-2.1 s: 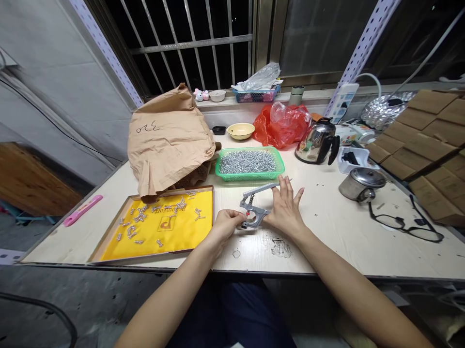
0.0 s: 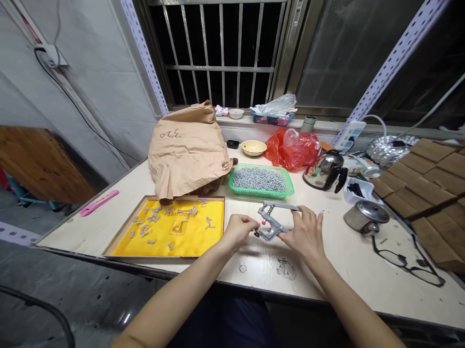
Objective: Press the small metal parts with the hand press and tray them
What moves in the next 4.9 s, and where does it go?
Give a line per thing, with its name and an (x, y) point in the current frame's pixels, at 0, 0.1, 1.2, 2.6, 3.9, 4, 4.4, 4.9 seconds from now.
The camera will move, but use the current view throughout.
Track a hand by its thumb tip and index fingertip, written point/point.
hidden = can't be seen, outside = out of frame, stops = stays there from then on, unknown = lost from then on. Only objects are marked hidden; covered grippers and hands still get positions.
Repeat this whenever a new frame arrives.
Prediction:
silver metal hand press pliers: (275, 224) (280, 225) (238, 219) (241, 220) (280, 231) (278, 230) (268, 244) (266, 247)
small metal part: (259, 225) (260, 213) hidden hidden hidden hidden hidden hidden
small metal part: hidden hidden (223, 223) (225, 226) (268, 232) (263, 229) hidden hidden
left hand: (261, 221)/(260, 224) (262, 210)/(261, 213) (226, 224)/(225, 225) (225, 225)/(225, 218) (266, 234)/(264, 238) (261, 231)/(261, 235) (254, 177)/(249, 175) (212, 223)/(206, 222)
right hand: (275, 226)/(291, 212) (277, 229)/(294, 214) (239, 218)/(250, 198) (246, 219)/(254, 212) (286, 234)/(290, 216) (286, 235)/(289, 218) (279, 245)/(276, 229) (277, 248)/(274, 230)

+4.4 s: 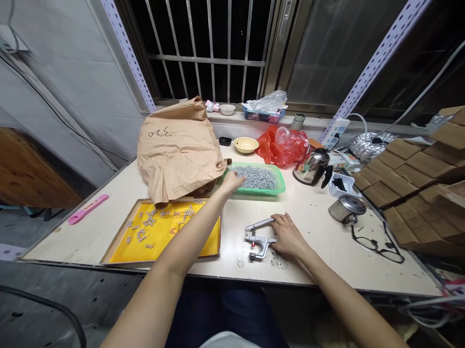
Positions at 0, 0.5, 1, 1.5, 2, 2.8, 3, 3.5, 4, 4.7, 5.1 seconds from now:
silver metal hand press pliers: (263, 240) (261, 242) (261, 242) (261, 242) (262, 243) (263, 243) (263, 243) (263, 241) (261, 230) (260, 237) (256, 237)
left hand: (249, 178)/(243, 176) (209, 224)/(204, 224) (252, 244)/(249, 245) (251, 251)/(245, 241) (252, 251)/(246, 240) (258, 253)/(243, 226) (257, 251)/(242, 226) (256, 249)/(239, 226) (246, 232)/(239, 228) (252, 245)/(250, 253) (246, 245)/(247, 250)

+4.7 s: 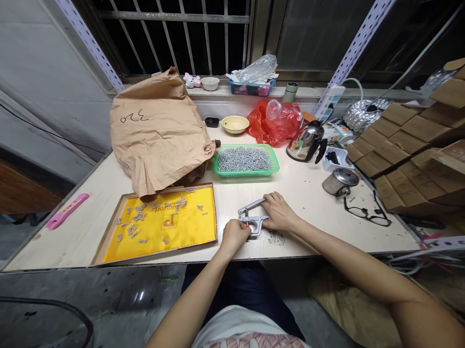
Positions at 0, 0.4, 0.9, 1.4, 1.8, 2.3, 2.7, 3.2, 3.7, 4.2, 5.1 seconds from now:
left hand: (248, 228)/(246, 236) (242, 229)/(243, 234) (240, 230)/(239, 231) (242, 231)/(242, 236) (241, 231)/(241, 234) (238, 232)/(238, 234) (234, 171)/(233, 177) (200, 214)/(203, 215) (240, 230)/(242, 235) (240, 233)/(240, 237) (238, 228)/(237, 232)
right hand: (262, 220)/(264, 208) (260, 225)/(260, 206) (260, 227)/(263, 210) (259, 224)/(260, 220) (261, 224)/(266, 221) (262, 212)/(256, 209) stops

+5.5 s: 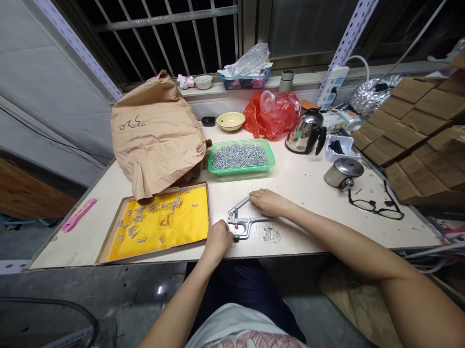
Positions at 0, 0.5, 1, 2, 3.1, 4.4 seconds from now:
silver metal hand press pliers: (246, 220) (247, 223) (244, 224) (244, 224) (245, 230) (240, 234)
small metal part: (233, 228) (232, 228) (231, 227) (231, 230) (232, 235) (228, 245)
left hand: (226, 233)/(229, 233) (224, 237)/(228, 238) (231, 226)/(224, 216) (232, 231)/(224, 215) (231, 236)/(225, 218) (227, 245)/(222, 230)
right hand: (256, 205)/(253, 204) (257, 197)/(255, 198) (256, 194)/(251, 194) (258, 199)/(254, 197) (259, 205)/(254, 202) (251, 238)/(244, 213)

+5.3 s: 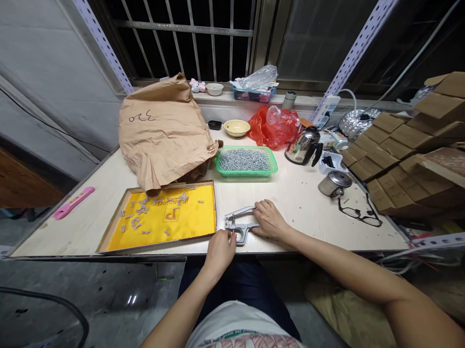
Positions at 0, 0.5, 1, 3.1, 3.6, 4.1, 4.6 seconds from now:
silver metal hand press pliers: (243, 226) (253, 223) (255, 223) (252, 221) (251, 223) (252, 219) (254, 219)
small metal part: (233, 235) (242, 228) hidden hidden hidden hidden hidden
left hand: (234, 234)/(234, 239) (238, 227)/(239, 232) (204, 183)/(207, 183) (245, 230)/(238, 217) (245, 229)/(234, 217) (243, 221)/(235, 216) (252, 228)/(248, 234)
right hand: (253, 228)/(256, 216) (258, 225)/(267, 203) (263, 225)/(267, 204) (255, 225)/(263, 200) (257, 222)/(261, 208) (262, 213)/(262, 215) (259, 216)/(262, 205)

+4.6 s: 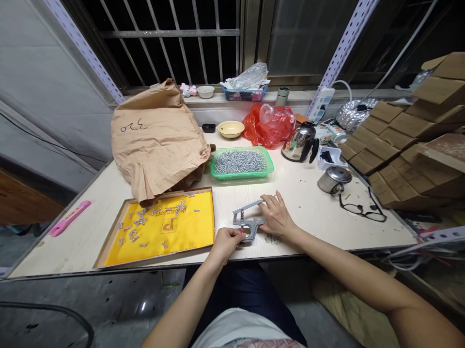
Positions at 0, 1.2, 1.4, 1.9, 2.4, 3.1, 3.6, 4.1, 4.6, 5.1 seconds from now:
silver metal hand press pliers: (251, 223) (259, 220) (259, 220) (253, 221) (255, 219) (254, 221) (254, 218) (252, 219) (262, 214) (267, 219)
small metal part: hidden hidden hidden (239, 226) (244, 225) (245, 228) (243, 228) (243, 230) (244, 208) hidden
left hand: (249, 233)/(246, 240) (166, 226)/(163, 232) (170, 223)/(173, 223) (239, 226)/(239, 229) (245, 225)/(246, 228) (245, 229)/(245, 232) (238, 224)/(240, 223) (244, 226)/(246, 233) (246, 206)/(244, 209) (196, 190)/(197, 194)
right hand: (257, 219)/(259, 207) (265, 222)/(269, 206) (265, 222)/(269, 207) (259, 221)/(262, 203) (257, 226)/(265, 199) (259, 222)/(264, 200) (264, 214)/(262, 209) (256, 216)/(261, 209) (263, 216)/(271, 199) (268, 223)/(276, 206)

